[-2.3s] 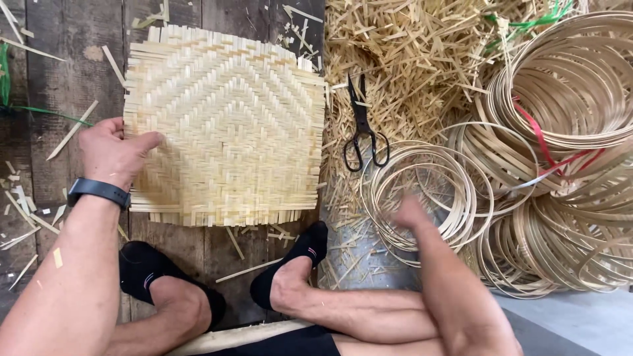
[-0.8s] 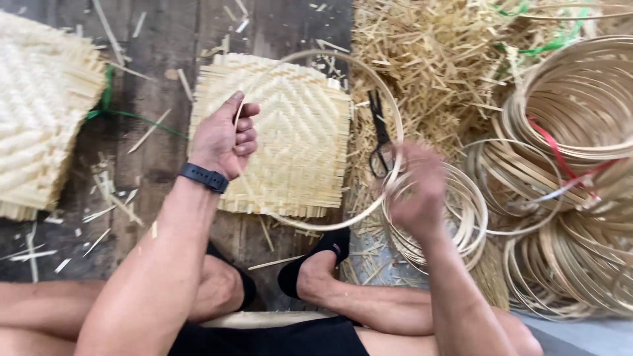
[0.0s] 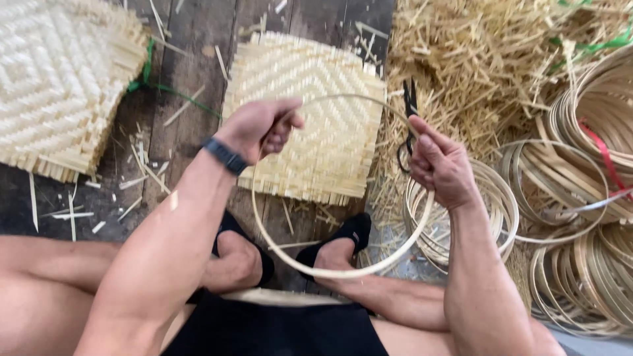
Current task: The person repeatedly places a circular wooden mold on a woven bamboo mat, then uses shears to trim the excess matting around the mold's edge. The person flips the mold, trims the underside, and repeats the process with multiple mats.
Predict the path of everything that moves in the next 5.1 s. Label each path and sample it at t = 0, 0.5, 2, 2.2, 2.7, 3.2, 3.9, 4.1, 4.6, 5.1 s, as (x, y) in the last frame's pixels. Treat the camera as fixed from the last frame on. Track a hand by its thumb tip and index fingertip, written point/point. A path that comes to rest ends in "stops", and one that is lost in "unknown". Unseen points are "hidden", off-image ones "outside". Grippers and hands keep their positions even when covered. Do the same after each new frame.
bamboo hoop: (343, 185) (344, 121) (306, 120) (355, 67) (325, 243) (308, 281) (316, 97) (321, 138) (309, 113) (302, 128)
left hand: (288, 99)/(287, 120) (254, 84)/(280, 105) (237, 100)/(236, 98) (240, 68)/(260, 66) (283, 160)/(287, 185) (264, 156)/(260, 208) (194, 88)/(235, 101) (224, 74)/(251, 86) (227, 69)/(241, 87) (235, 113)/(236, 102)
right hand: (424, 144)/(411, 126) (439, 130)/(423, 122) (374, 136)/(376, 129) (403, 107)/(404, 107) (291, 182)/(330, 153) (257, 208)/(293, 199) (422, 135)/(392, 131) (429, 130)/(403, 129) (379, 142)/(380, 134) (362, 146)/(366, 142)

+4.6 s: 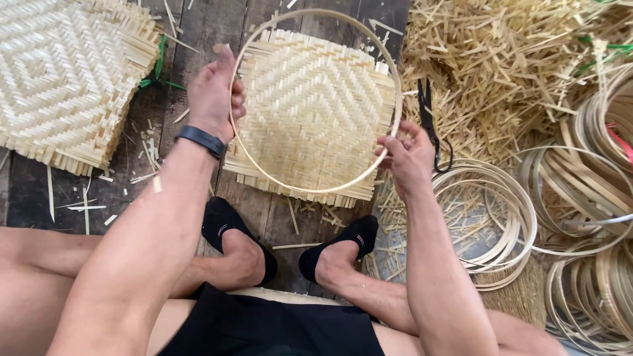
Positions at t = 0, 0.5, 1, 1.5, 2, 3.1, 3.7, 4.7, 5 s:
bamboo hoop: (315, 101) (310, 117) (308, 117) (308, 120) (332, 103) (314, 112) (310, 111) (315, 140) (315, 129)
woven bamboo mat: (312, 117) (312, 117) (312, 117) (312, 117) (332, 94) (316, 104) (311, 106) (317, 132) (319, 121)
left hand: (230, 55)/(245, 74) (243, 102)/(244, 91) (244, 107)/(240, 106) (248, 103)/(243, 100) (332, 34)/(335, 35) (289, 28)/(285, 42) (232, 35)/(240, 61) (299, 143)/(289, 112) (298, 133)/(292, 101)
right hand: (389, 131)/(391, 123) (373, 136)/(377, 132) (371, 135)/(373, 134) (369, 135)/(374, 136) (290, 169)/(288, 134) (381, 83)/(366, 111) (392, 92)/(382, 106) (322, 121)/(337, 91) (325, 116)/(341, 90)

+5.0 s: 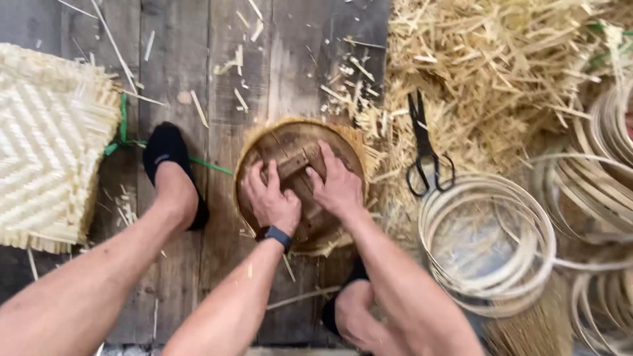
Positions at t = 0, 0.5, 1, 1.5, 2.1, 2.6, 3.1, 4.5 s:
bamboo hoop: (302, 186) (301, 179) (303, 177) (311, 175) (311, 172) (307, 178) (314, 180) (307, 182)
round wooden mold: (301, 186) (301, 179) (304, 177) (311, 175) (311, 172) (307, 178) (314, 180) (307, 182)
black shears: (424, 148) (424, 148) (446, 182) (392, 168) (404, 155) (394, 160) (391, 158) (402, 157)
left hand: (284, 190)/(271, 159) (285, 179)/(283, 149) (307, 167)/(279, 136) (340, 207)/(335, 153) (323, 216)/(347, 170) (351, 193)/(311, 156) (342, 212)/(329, 162) (349, 201)/(317, 154)
right hand: (311, 171)/(326, 137) (430, 208)/(442, 192) (417, 211)/(429, 216) (394, 193)/(414, 189) (420, 169)/(430, 174) (410, 173)/(426, 178) (402, 172)/(420, 175) (415, 179)/(431, 177)

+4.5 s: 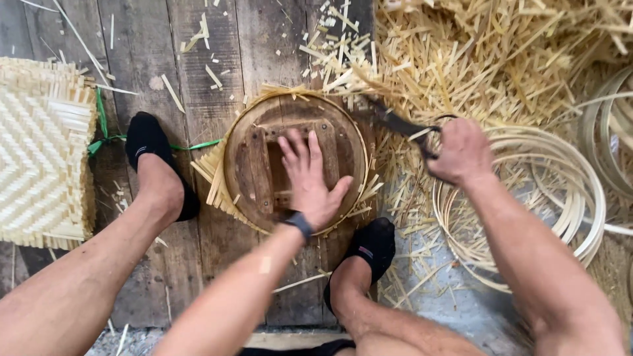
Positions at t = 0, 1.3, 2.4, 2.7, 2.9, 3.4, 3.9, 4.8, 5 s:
bamboo hoop: (295, 164) (303, 167) (302, 173) (302, 175) (299, 176) (298, 182) (299, 170) (320, 174) (321, 169)
woven bamboo mat: (291, 164) (303, 163) (302, 173) (302, 175) (299, 176) (298, 182) (299, 170) (320, 174) (321, 169)
round wooden mold: (295, 164) (303, 168) (302, 173) (302, 175) (298, 177) (297, 182) (298, 171) (320, 177) (321, 173)
black shears: (404, 127) (386, 132) (393, 133) (361, 123) (385, 130) (364, 130) (443, 94) (450, 100) (450, 100)
left hand: (344, 181)/(303, 132) (299, 221)/(338, 183) (308, 236)/(326, 184) (301, 232)/(324, 193) (291, 223)/(317, 199) (280, 223)/(306, 211) (301, 229)/(311, 207) (320, 89)/(312, 97) (258, 131)/(253, 137)
right hand: (429, 149)/(447, 145) (413, 145)/(422, 148) (424, 138)/(433, 149) (393, 142)/(408, 134) (415, 140)/(429, 151) (399, 137)/(409, 140) (428, 130)/(460, 119) (387, 168)/(391, 168) (388, 188)/(392, 185)

